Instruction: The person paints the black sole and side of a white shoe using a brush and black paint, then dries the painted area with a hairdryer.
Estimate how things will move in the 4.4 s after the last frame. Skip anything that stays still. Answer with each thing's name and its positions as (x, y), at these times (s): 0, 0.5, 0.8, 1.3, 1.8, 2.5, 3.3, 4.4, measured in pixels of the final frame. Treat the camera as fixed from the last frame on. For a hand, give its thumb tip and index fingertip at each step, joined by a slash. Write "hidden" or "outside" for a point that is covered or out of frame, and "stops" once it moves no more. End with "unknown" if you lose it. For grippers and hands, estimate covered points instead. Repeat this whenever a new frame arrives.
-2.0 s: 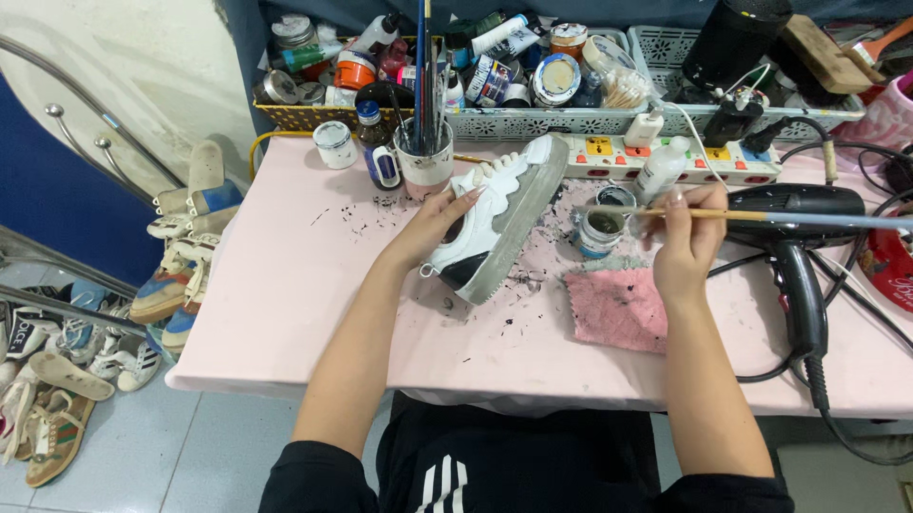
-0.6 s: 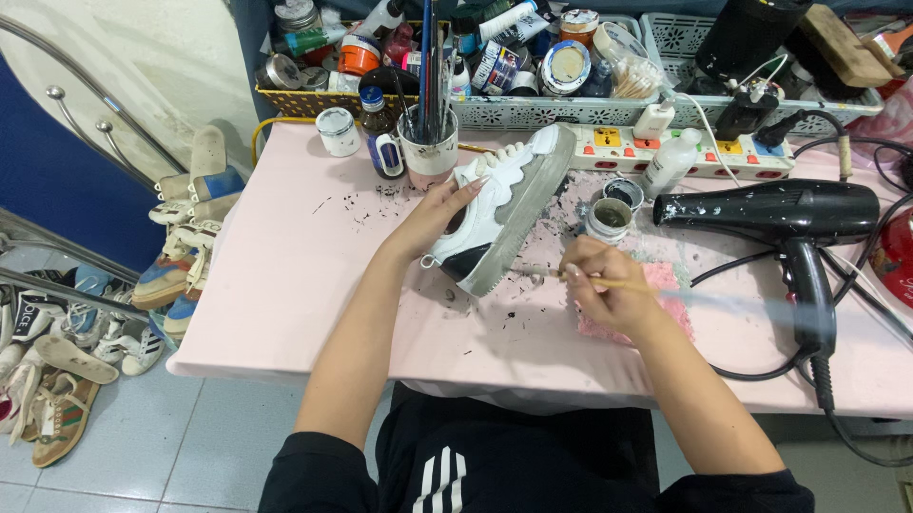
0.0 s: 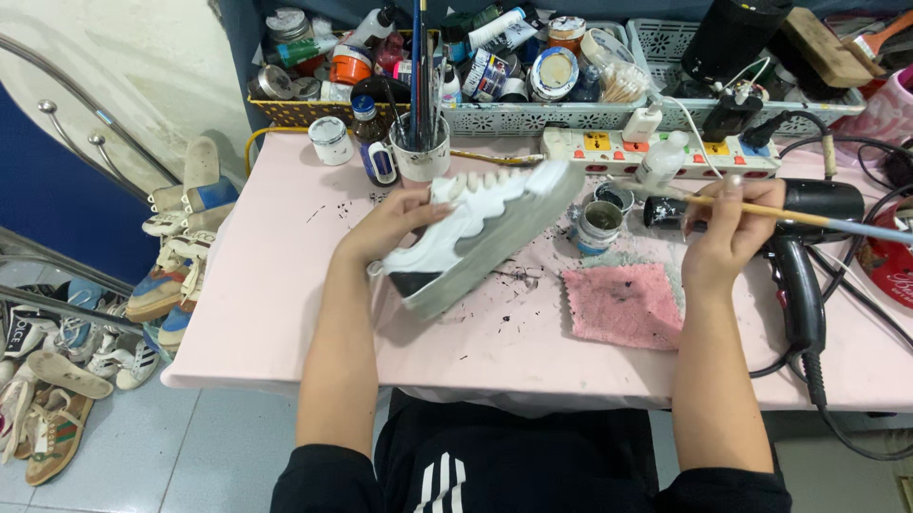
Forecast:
white sneaker with grey sole: (478, 235) (470, 254) stops
long paintbrush with wood and blue handle: (770, 212) (684, 181) (724, 186) (725, 232) (725, 244) (707, 286) (646, 330) (717, 263)
left hand: (448, 211)/(456, 212) (446, 236)/(446, 238) (443, 237)/(444, 239) (442, 241)/(445, 242) (441, 240)/(446, 241) (444, 240)/(445, 241) (444, 240)/(439, 245) (445, 240)/(447, 241)
right hand: (733, 186)/(731, 204) (615, 202)/(632, 205) (649, 191)/(658, 199) (643, 203)/(658, 210) (627, 215)/(640, 224) (621, 228)/(634, 238) (558, 285)/(571, 291) (625, 221)/(636, 230)

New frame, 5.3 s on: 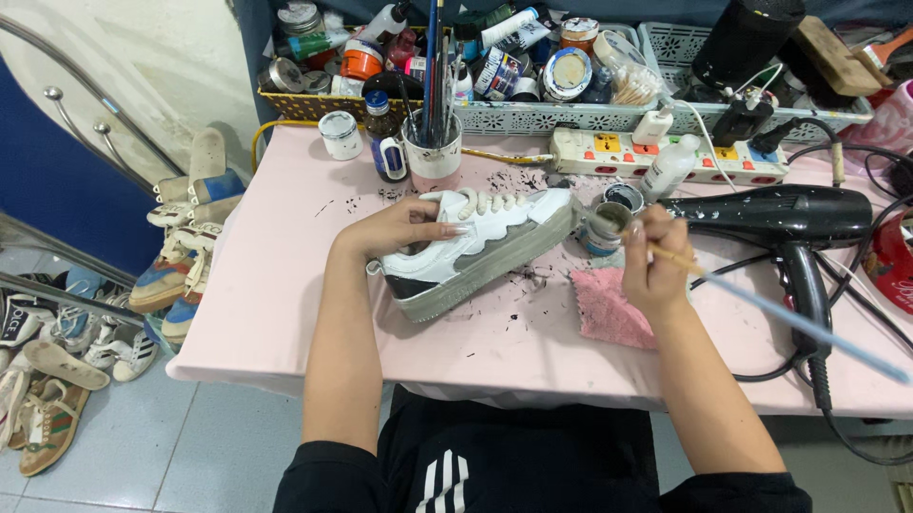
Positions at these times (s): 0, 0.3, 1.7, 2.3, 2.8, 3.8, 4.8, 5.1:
white sneaker with grey sole: (476, 249) (477, 248) (447, 228) (429, 241) stops
long paintbrush with wood and blue handle: (720, 282) (732, 272) (728, 193) (725, 279) (663, 332) (663, 333) (670, 332) (675, 332)
left hand: (455, 235)/(456, 236) (455, 233)/(455, 236) (457, 216)/(426, 235) (424, 224)/(405, 239) (420, 222)/(407, 232) (421, 222)/(408, 232) (420, 222)/(407, 235) (420, 230)/(408, 241)
right hand: (638, 224)/(647, 235) (646, 233)/(652, 243) (646, 195)/(660, 206) (628, 266)/(644, 268) (556, 301)/(571, 296) (555, 301)/(572, 302) (568, 291)/(584, 293) (569, 301)/(584, 302)

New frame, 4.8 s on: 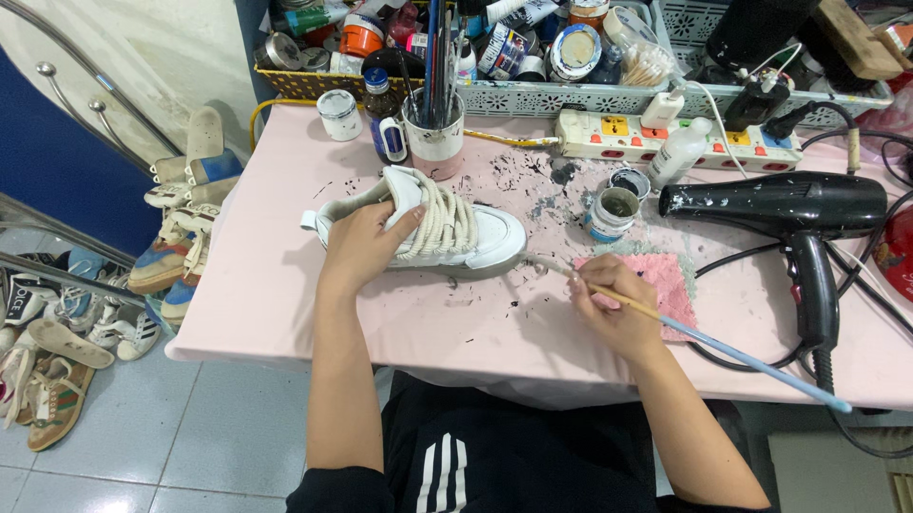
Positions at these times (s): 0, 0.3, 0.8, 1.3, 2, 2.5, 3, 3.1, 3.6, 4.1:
white sneaker with grey sole: (427, 228) (425, 229) (424, 232) (425, 234) (425, 234) (425, 236) (424, 236) (424, 236) (423, 244) (422, 254)
long paintbrush with wood and blue handle: (678, 326) (683, 327) (679, 321) (693, 320) (677, 328) (700, 315) (694, 320) (702, 320) (713, 311) (713, 301)
left hand: (421, 211)/(408, 223) (422, 219)/(409, 230) (420, 233)/(407, 242) (422, 237)/(407, 244) (421, 236)/(408, 246) (422, 239)/(408, 248) (418, 240)/(407, 244) (419, 239)/(406, 245) (419, 252)/(409, 253) (419, 271)/(402, 270)
right hand: (573, 283)/(590, 285) (574, 293)/(589, 295) (568, 291)/(583, 292) (583, 285)/(598, 290) (566, 297)/(582, 300) (587, 285)/(602, 289) (586, 282)/(600, 287) (594, 277)/(607, 282) (614, 267)/(630, 269) (610, 269)/(625, 268)

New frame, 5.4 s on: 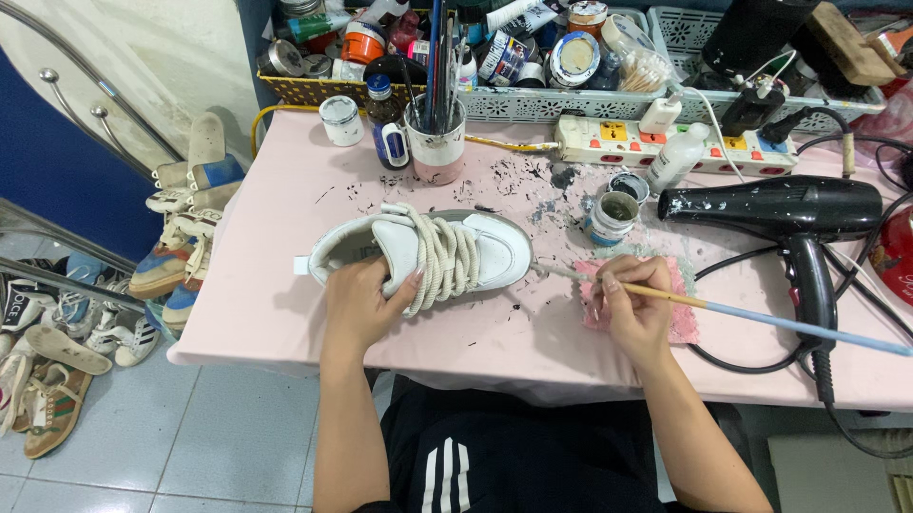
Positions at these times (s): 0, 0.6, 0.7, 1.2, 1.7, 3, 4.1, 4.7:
long paintbrush with wood and blue handle: (716, 306) (715, 308) (714, 309) (720, 290) (657, 176) (697, 210) (712, 256) (738, 288)
left hand: (422, 276)/(405, 277) (423, 275)/(404, 280) (424, 276)/(403, 281) (424, 283)/(401, 286) (425, 294)/(403, 285) (425, 289)/(404, 287) (425, 285)/(401, 293) (429, 278)/(407, 281)
right hand: (608, 277)/(623, 276) (602, 286)/(616, 287) (601, 285)/(615, 286) (625, 254)/(642, 256) (552, 197)/(566, 194) (592, 221)/(608, 219) (603, 242)/(621, 241) (640, 266)/(650, 264)

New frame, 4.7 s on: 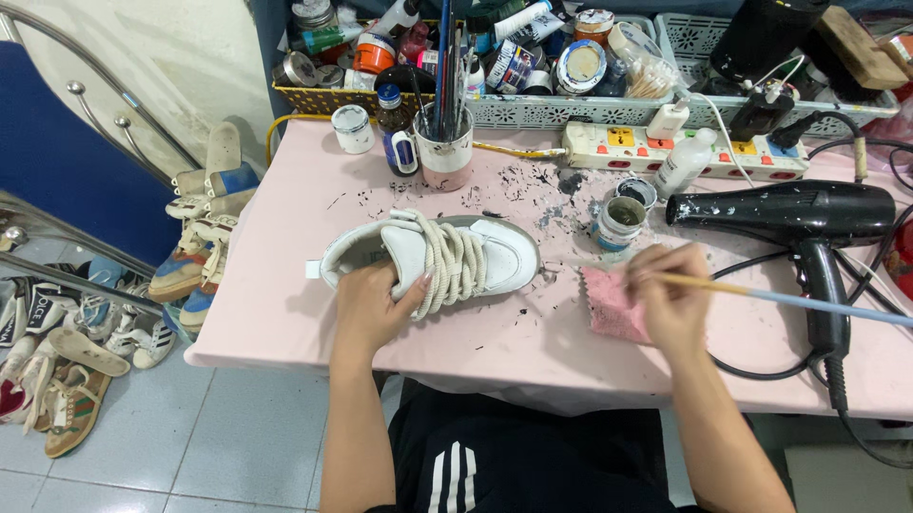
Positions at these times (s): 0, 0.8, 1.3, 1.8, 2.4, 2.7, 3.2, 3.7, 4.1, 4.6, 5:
white sneaker with grey sole: (432, 261) (484, 199) (500, 213) (506, 197) (514, 198) (516, 197) (508, 194) (515, 200) (514, 199) (520, 203) (521, 204)
long paintbrush with wood and blue handle: (742, 291) (787, 166) (735, 163) (735, 164) (737, 187) (743, 178) (766, 194) (713, 231) (693, 254) (696, 284) (648, 358)
left hand: (433, 280)/(412, 283) (461, 167)/(458, 180) (492, 179)/(489, 191) (516, 182)/(497, 183) (498, 159)/(485, 179) (490, 168)/(494, 190) (488, 186)/(489, 166) (488, 196)/(496, 171) (487, 193)/(494, 171) (490, 201)/(496, 176) (489, 204)/(495, 180)
right hand: (643, 269)/(653, 266) (664, 189)/(679, 187) (648, 205)/(667, 200) (648, 202)/(661, 197) (649, 208)/(665, 204) (653, 206)/(666, 203) (704, 177)/(716, 188) (593, 216)/(612, 217) (576, 246)/(593, 244) (574, 258)/(589, 262) (565, 280)/(579, 294)

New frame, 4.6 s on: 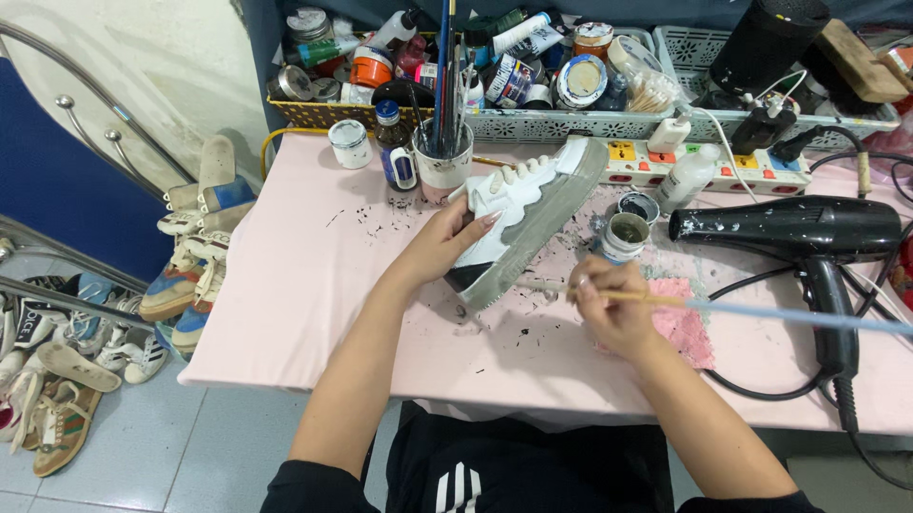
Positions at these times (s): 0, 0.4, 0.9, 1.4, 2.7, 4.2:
long paintbrush with wood and blue handle: (706, 305) (657, 381) (651, 391) (653, 384) (700, 345) (702, 328)
right hand: (580, 278)/(595, 282) (571, 300)/(585, 314) (568, 299)/(583, 318) (577, 290)/(589, 307) (585, 292)/(603, 296) (605, 263)/(621, 268)

